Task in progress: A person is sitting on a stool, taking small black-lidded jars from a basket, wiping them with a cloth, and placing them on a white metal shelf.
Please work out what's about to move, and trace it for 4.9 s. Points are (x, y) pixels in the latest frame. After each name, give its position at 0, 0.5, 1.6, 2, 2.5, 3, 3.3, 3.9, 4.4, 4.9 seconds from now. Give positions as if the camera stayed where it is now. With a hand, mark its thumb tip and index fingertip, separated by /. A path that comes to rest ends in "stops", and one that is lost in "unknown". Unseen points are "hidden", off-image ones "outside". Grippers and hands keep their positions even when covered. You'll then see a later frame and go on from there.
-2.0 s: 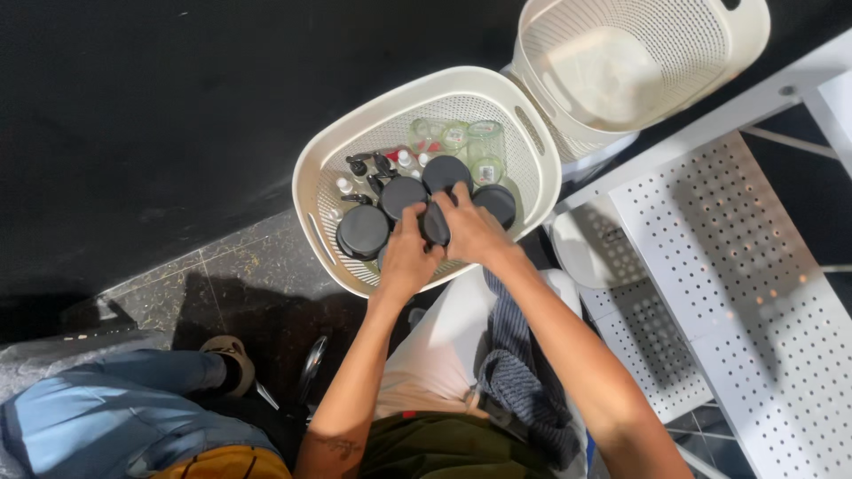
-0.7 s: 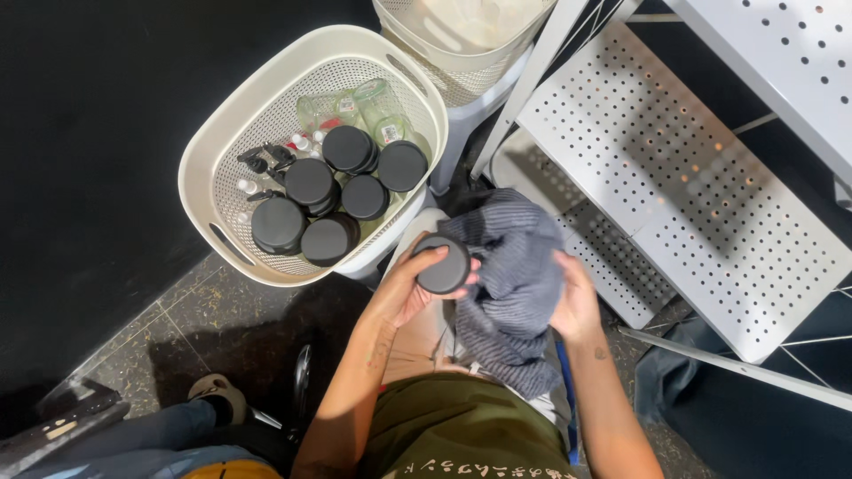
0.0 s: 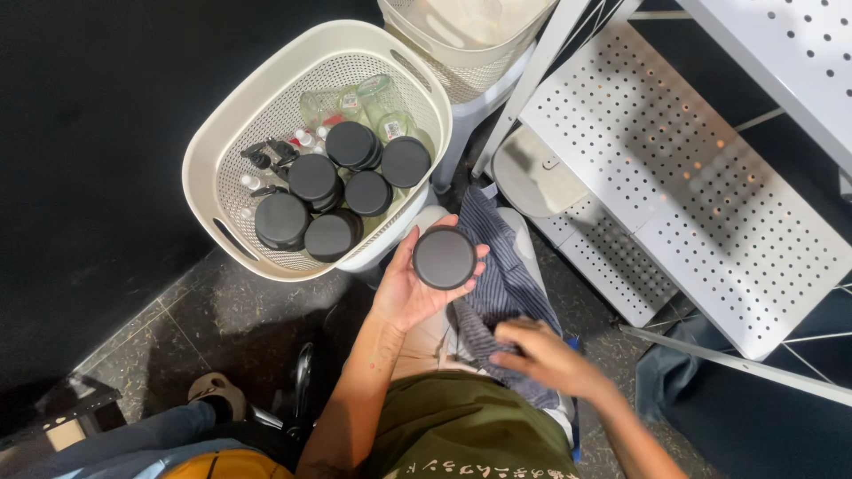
small black-lidded jar: (443, 257) (464, 266) (479, 257) (473, 267) (477, 269) (473, 253) (481, 250) (456, 272) (449, 265) (477, 261)
blue-gray striped cloth: (506, 299) (580, 301) (465, 266) (474, 274) (477, 275) (468, 286) (473, 280) (480, 276) (470, 285) (466, 274)
left hand: (418, 235)/(457, 229) (442, 242)/(477, 238) (453, 248)/(491, 230) (457, 242)/(486, 227) (459, 254)/(485, 243) (466, 240)/(485, 219) (464, 243)/(496, 232) (443, 246)/(471, 240) (425, 238)/(480, 225) (448, 250)/(502, 242)
right hand: (494, 368)/(501, 367) (681, 269)/(661, 285) (448, 289)/(459, 279) (479, 258)/(485, 255) (489, 254)/(495, 252) (477, 295)/(478, 286) (480, 288)/(486, 280) (492, 247)/(489, 242) (474, 286)/(468, 277) (461, 291)/(456, 284)

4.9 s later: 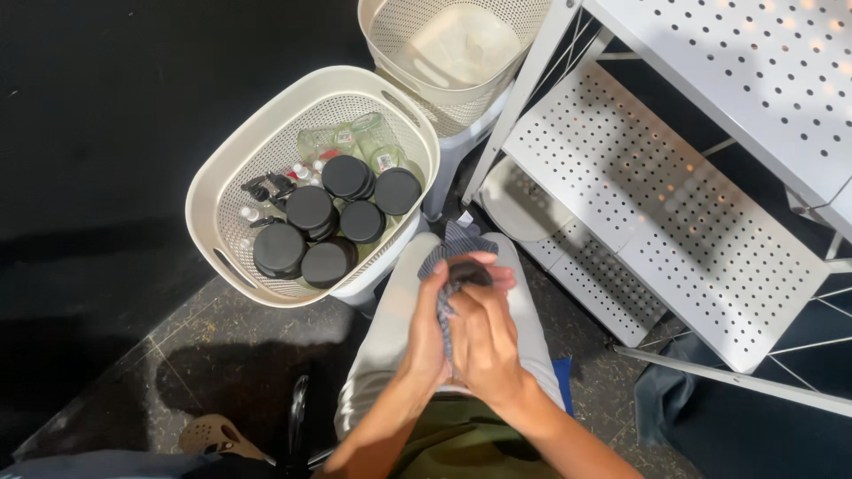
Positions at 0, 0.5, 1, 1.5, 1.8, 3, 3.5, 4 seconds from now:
small black-lidded jar: (466, 279) (460, 300) (476, 293) (483, 291) (485, 284) stops
blue-gray striped cloth: (453, 286) (461, 282) (463, 264) (467, 257) (475, 264) (487, 296) stops
left hand: (438, 270)/(489, 261) (451, 275)/(490, 271) (480, 299)/(484, 284) (483, 303)/(486, 287) (489, 300)/(488, 275) (505, 297)/(495, 277) stops
right hand: (451, 307)/(446, 300) (481, 286)/(474, 274) (473, 283)/(475, 271) (506, 290)/(497, 278) (527, 276)/(499, 260) (516, 273)/(504, 264) (519, 277)/(503, 274) (524, 267)/(505, 272)

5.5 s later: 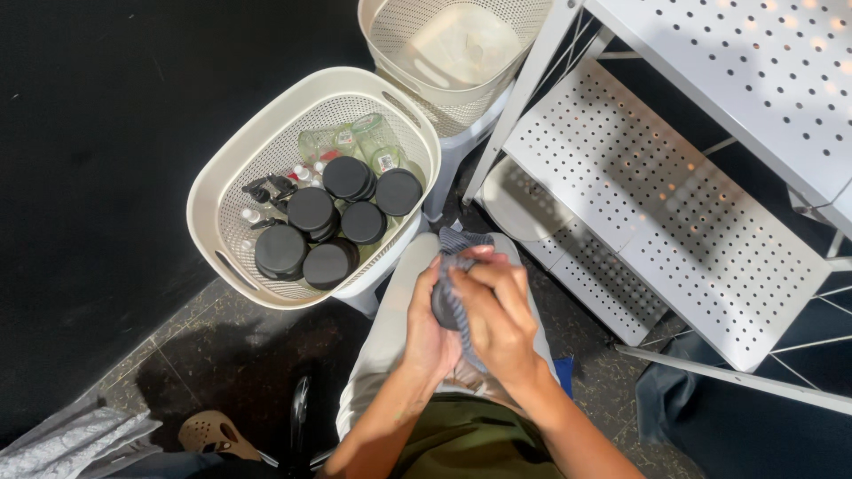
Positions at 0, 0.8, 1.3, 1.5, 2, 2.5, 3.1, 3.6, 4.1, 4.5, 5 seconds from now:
small black-lidded jar: (450, 299) (462, 282) (461, 286) (463, 289) (485, 277) (490, 285) (492, 282) (460, 278) (448, 296) (450, 296) (466, 279)
blue-gray striped cloth: (461, 293) (445, 307) (482, 292) (482, 277) (474, 261) (470, 257) (471, 256) (460, 284) (455, 273) (457, 282) (451, 292)
left hand: (441, 268)/(489, 261) (439, 263)/(479, 255) (472, 280)/(467, 251) (484, 288)/(465, 271) (502, 296)/(488, 273) (509, 297)/(497, 280) (506, 289)/(498, 275) (434, 264)/(464, 249) (433, 268)/(472, 258) (447, 258)/(476, 249) (450, 268)/(465, 265)
right hand: (459, 293)/(457, 276) (445, 313)/(434, 307) (507, 277)/(495, 261) (490, 266)/(478, 254) (519, 264)/(506, 271) (522, 266)/(491, 260) (522, 271)/(485, 255) (454, 298)/(451, 277) (453, 289)/(452, 277) (456, 289)/(447, 289) (448, 300)/(448, 291)

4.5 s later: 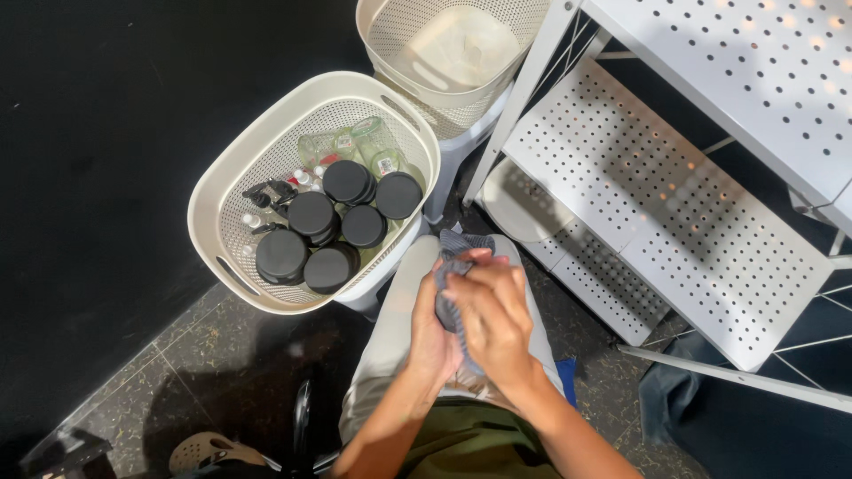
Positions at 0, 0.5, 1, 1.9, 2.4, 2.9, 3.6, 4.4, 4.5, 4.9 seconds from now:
small black-lidded jar: (450, 299) (466, 282) (468, 277) (464, 293) (489, 279) (491, 276) (460, 293) (465, 304) (461, 302) (458, 303)
blue-gray striped cloth: (457, 286) (451, 296) (446, 298) (460, 270) (493, 292) (496, 297) (479, 298) (478, 298) (483, 299) (460, 310)
left hand: (447, 262)/(475, 252) (450, 271)/(464, 268) (448, 253)/(486, 252) (475, 303)/(476, 276) (499, 291)/(495, 272) (500, 291)/(492, 269) (455, 272)/(472, 246) (464, 274)/(486, 265) (479, 285)/(486, 269) (452, 263)/(471, 264)
right hand: (455, 293)/(447, 293) (448, 303)/(447, 295) (448, 309)/(449, 311) (463, 270)/(459, 270) (528, 264)/(511, 267) (521, 260)/(500, 269) (481, 259)/(474, 262) (478, 262)/(470, 267) (482, 249)/(480, 258) (449, 282)/(428, 270)

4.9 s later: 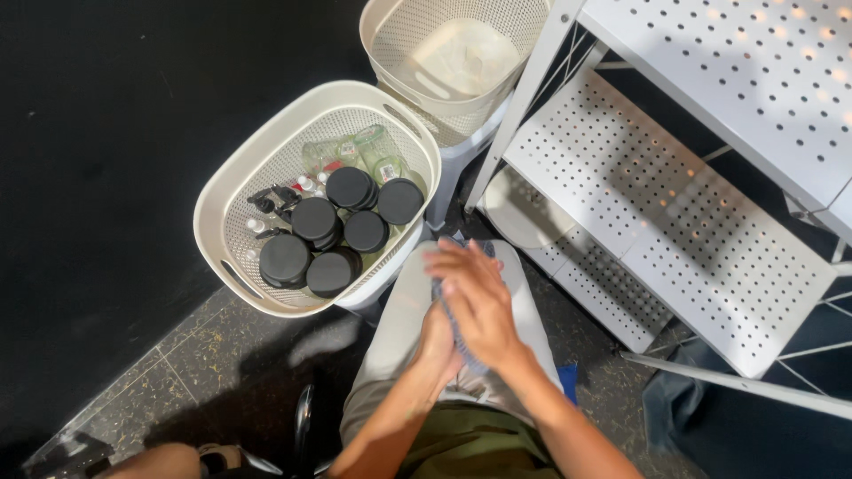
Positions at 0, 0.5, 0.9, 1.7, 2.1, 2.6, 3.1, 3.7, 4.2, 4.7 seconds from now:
small black-lidded jar: (458, 307) (455, 309) (448, 292) (443, 286) (441, 283) (449, 286) (456, 288) hidden hidden (462, 289)
blue-gray striped cloth: (461, 313) (470, 311) (479, 287) (451, 284) (454, 277) (483, 263) (471, 288) (480, 268) (479, 266) (484, 285)
left hand: (452, 268)/(472, 269) (460, 272)/(479, 273) (439, 269)/(474, 255) (451, 309)/(465, 259) (418, 244)/(461, 240) (430, 265)/(467, 243) (445, 264)/(456, 259) (427, 253)/(462, 252) (425, 259)/(458, 256) (439, 251)/(465, 254)
right hand: (450, 285)/(429, 274) (467, 275)/(447, 247) (486, 294)/(492, 286) (459, 296)/(445, 267) (456, 312)/(446, 279) (456, 305)/(443, 277) (489, 276)/(464, 258) (436, 322)/(426, 291) (432, 316)/(422, 283) (491, 314)/(479, 271)

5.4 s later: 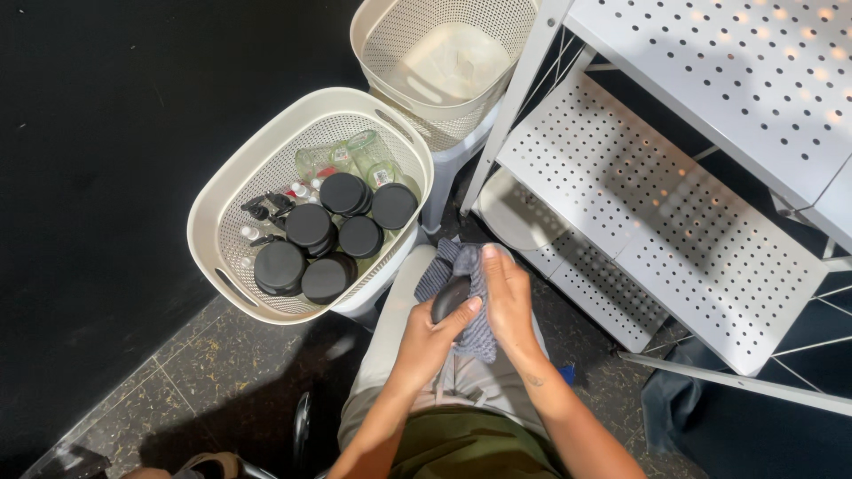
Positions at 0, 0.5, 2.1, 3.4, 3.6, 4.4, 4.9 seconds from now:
small black-lidded jar: (450, 301) (465, 294) hidden (441, 298) (445, 301) (563, 217) outside
blue-gray striped cloth: (470, 295) (460, 273) (453, 284) (460, 301) (466, 305) (476, 330) (476, 330)
left hand: (481, 307)/(471, 322) (471, 310)/(467, 296) (414, 322)/(410, 289) (467, 273)/(470, 284) (469, 285)/(468, 300) (551, 220)/(556, 189) (732, 47)/outside
right hand: (491, 258)/(475, 289) (486, 271)/(452, 279) (460, 286)/(441, 269) (468, 274)/(454, 259) (486, 280)/(466, 288) (577, 231)/(583, 200) (728, 33)/outside

